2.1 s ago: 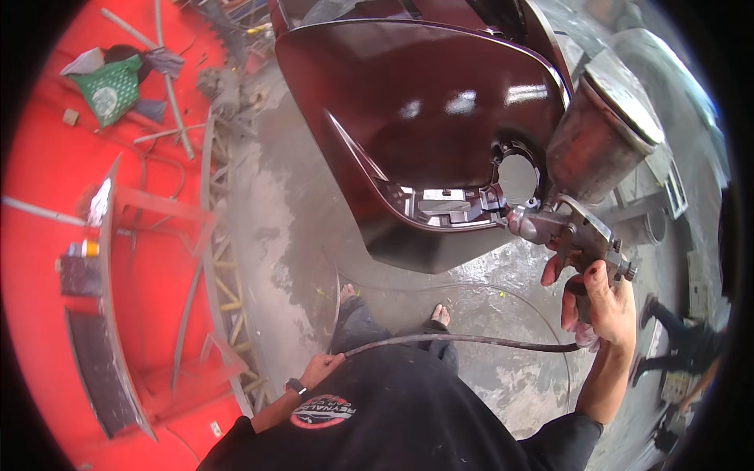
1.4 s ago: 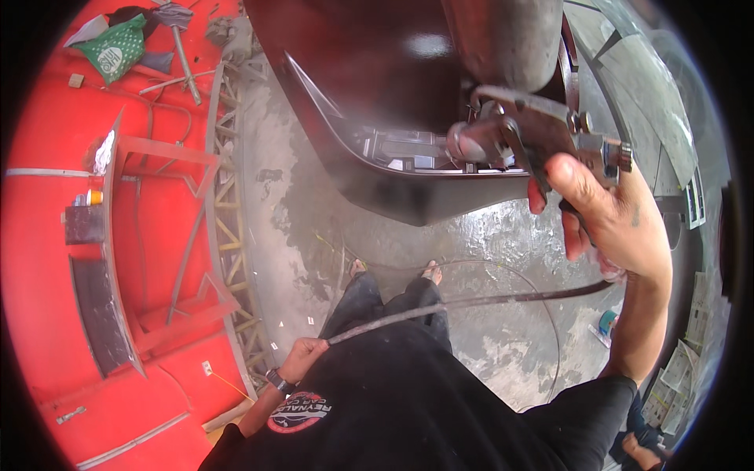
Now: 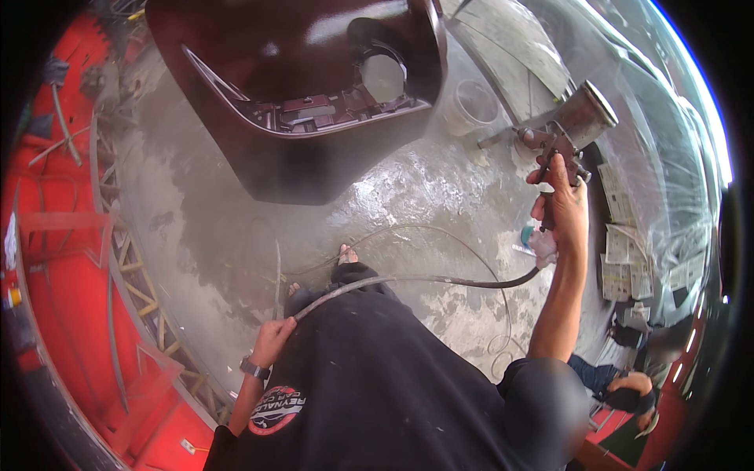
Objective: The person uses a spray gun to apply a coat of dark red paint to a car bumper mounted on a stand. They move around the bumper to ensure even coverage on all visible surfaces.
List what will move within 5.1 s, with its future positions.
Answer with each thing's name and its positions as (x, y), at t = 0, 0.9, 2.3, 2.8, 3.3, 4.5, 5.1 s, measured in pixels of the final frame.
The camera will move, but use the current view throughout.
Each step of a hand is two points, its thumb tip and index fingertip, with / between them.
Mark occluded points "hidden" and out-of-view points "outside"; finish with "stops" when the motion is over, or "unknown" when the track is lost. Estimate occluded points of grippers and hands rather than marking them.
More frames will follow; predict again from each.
metal spray gun with paint cup: (560, 141) (436, 192) (491, 201) (467, 211) (448, 218) (405, 262) (405, 284)
long dark air hose: (418, 278) (363, 306) (383, 316) (343, 316) (338, 324) (310, 333) (306, 341)
left hand: (292, 319)/(285, 335) (265, 339)/(260, 350) (325, 351)/(322, 361) (305, 357)/(305, 367) (278, 357)/(277, 366) (256, 363)/(256, 371) (261, 366)/(259, 373)
right hand: (558, 153)/(540, 163) (417, 214)/(411, 217) (491, 207)/(472, 212) (468, 227)/(438, 224) (447, 227)/(428, 228) (398, 275)/(380, 270) (401, 305)/(388, 287)

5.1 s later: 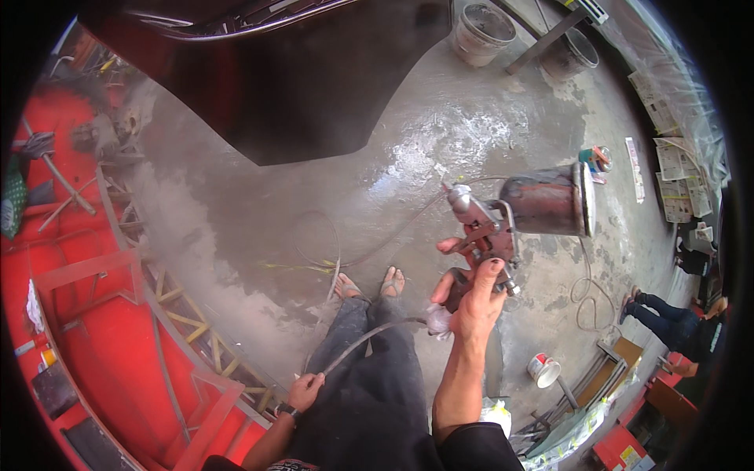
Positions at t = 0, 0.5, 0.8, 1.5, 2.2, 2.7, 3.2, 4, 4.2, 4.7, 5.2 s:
metal spray gun with paint cup: (495, 224) (500, 214) (348, 222) (488, 190) (357, 240) (428, 220) (380, 224) (327, 239) (414, 215) (491, 146) (519, 120)
long dark air hose: (371, 333) (376, 329) (331, 343) (370, 323) (340, 346) (353, 345) (348, 347) (333, 349) (352, 349) (411, 301) (448, 287)
left hand: (321, 375)/(321, 383) (322, 376)/(323, 384) (305, 377)/(310, 385) (309, 377)/(308, 379) (311, 375)/(300, 359) (310, 375)/(300, 360) (309, 374)/(299, 359) (306, 371)/(294, 356) (315, 374)/(298, 354) (352, 330)/(337, 329) (378, 295)/(369, 313)
right hand: (500, 257)/(469, 236) (500, 236)/(474, 222) (315, 281)/(325, 248) (487, 205)/(462, 203) (355, 281)/(343, 258) (421, 231)/(407, 224) (380, 245)/(364, 236) (316, 267)/(316, 253) (398, 235)/(394, 236) (487, 165)/(475, 168) (533, 125)/(507, 140)

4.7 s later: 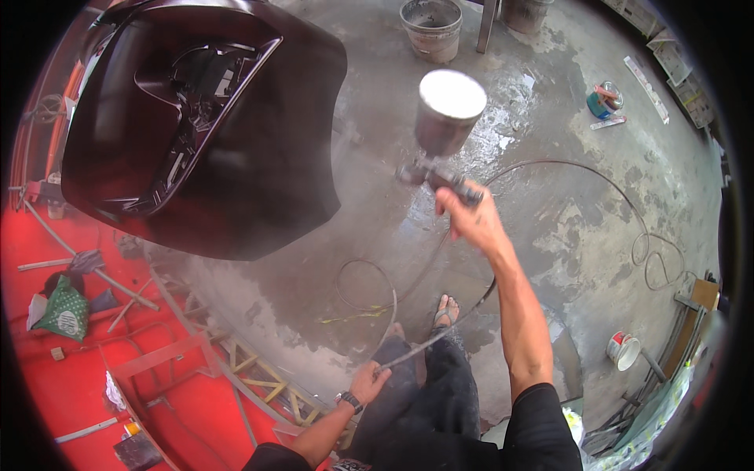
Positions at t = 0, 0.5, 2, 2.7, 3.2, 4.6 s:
metal spray gun with paint cup: (438, 165) (454, 121) (398, 149) outside outside outside
long dark air hose: (445, 331) (478, 308) (519, 264) (526, 201) (512, 202) (558, 226)
left hand: (389, 371)/(379, 372) (407, 335)/(406, 352) (502, 302)/(499, 323) (505, 260)/(503, 281) (504, 261)/(510, 283) (484, 295)/(483, 313)
right hand: (436, 191)/(436, 194) (465, 122)/(455, 149) (408, 141)/(416, 168) outside/(426, 9) unknown

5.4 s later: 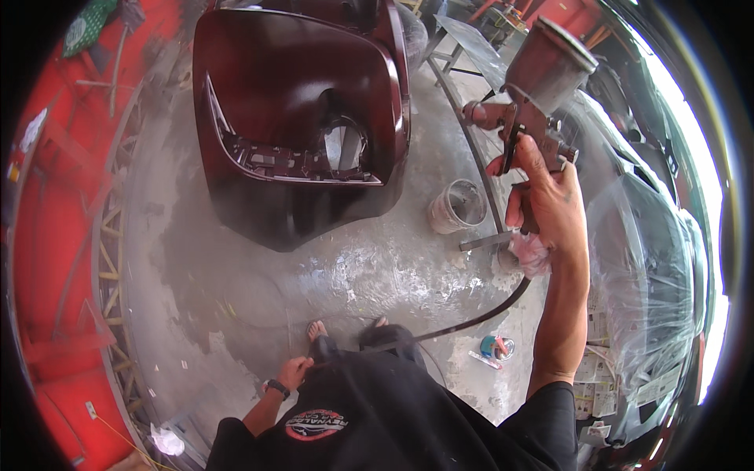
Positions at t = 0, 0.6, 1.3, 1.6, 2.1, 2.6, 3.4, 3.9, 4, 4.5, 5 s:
metal spray gun with paint cup: (528, 115) (453, 80) (335, 126) (299, 77) (444, 107) (512, 15) (478, 99) outside outside outside outside
long dark air hose: (436, 333) (427, 292) (406, 305) (398, 283) (432, 284) (477, 217) (467, 228) (471, 142) (462, 140) (444, 101) (416, 48)
left hand: (311, 359)/(305, 368) (329, 354)/(331, 366) (320, 360)/(323, 375) (312, 366)/(323, 381) (329, 352)/(335, 368) (399, 314)/(399, 333) (407, 298)/(409, 310) (413, 261)/(421, 270) (414, 257)/(423, 269) (414, 232)/(424, 240) (440, 155)/(424, 162)
right hand: (521, 134)/(499, 141) (442, 115)/(445, 124) (337, 155)/(349, 173) (297, 114)/(313, 126) (462, 136)/(458, 147) (519, 27)/(512, 49) (511, 120)/(488, 116) outside outside outside outside

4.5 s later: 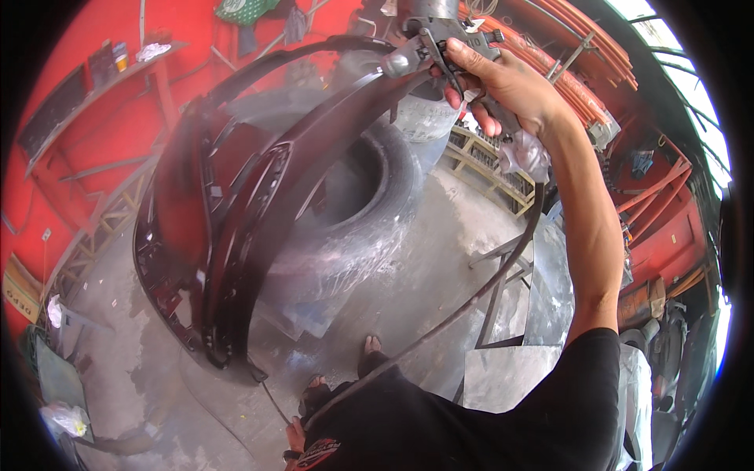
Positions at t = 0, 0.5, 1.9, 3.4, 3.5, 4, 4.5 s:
metal spray gun with paint cup: (438, 45) (486, 45) (358, 236) (438, 177) (400, 219) (290, 399) (379, 244)
long dark air hose: (448, 320) (460, 241) (413, 325) (418, 320) (415, 322) (395, 315) (431, 328)
left hand: (291, 416)/(301, 428) (357, 382)/(343, 374) (368, 383)/(372, 395) (361, 384)/(363, 395) (359, 387)/(361, 401) (356, 406)/(358, 419) (355, 396)/(354, 409)
right hand: (443, 38)/(435, 78) (486, 42)/(477, 57) (422, 264)/(387, 234) (447, 220)/(437, 204) (417, 270)/(408, 245) (327, 401)/(312, 387) (402, 296)/(392, 262)

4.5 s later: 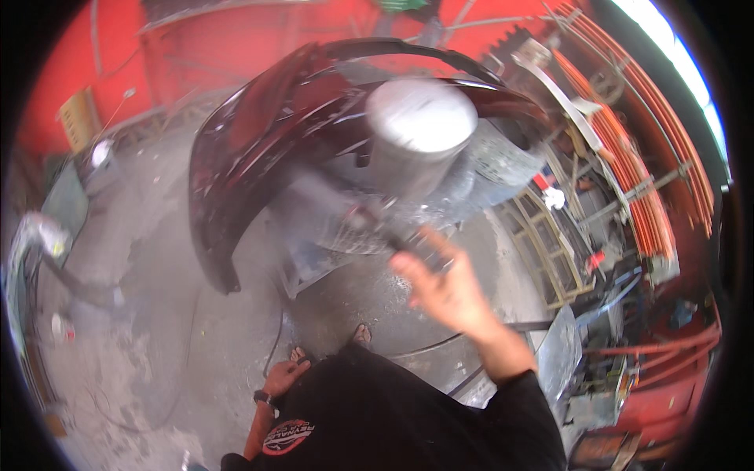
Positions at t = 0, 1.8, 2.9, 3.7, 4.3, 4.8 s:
metal spray gun with paint cup: (401, 206) (588, 108) (586, 150) (581, 163) (578, 173) (570, 160)
long dark air hose: (412, 351) (545, 250) (527, 243) (518, 245) (522, 243) (502, 241)
left hand: (306, 365)/(298, 377) (468, 271)/(458, 284) (474, 249)/(463, 264) (485, 257)/(476, 273) (498, 253)/(487, 268) (499, 246)/(490, 262)
right hand: (394, 259)/(405, 234) (593, 104)/(581, 116) (587, 155)/(579, 161) (582, 167)/(571, 170) (578, 175)/(568, 179) (581, 172)/(562, 169)

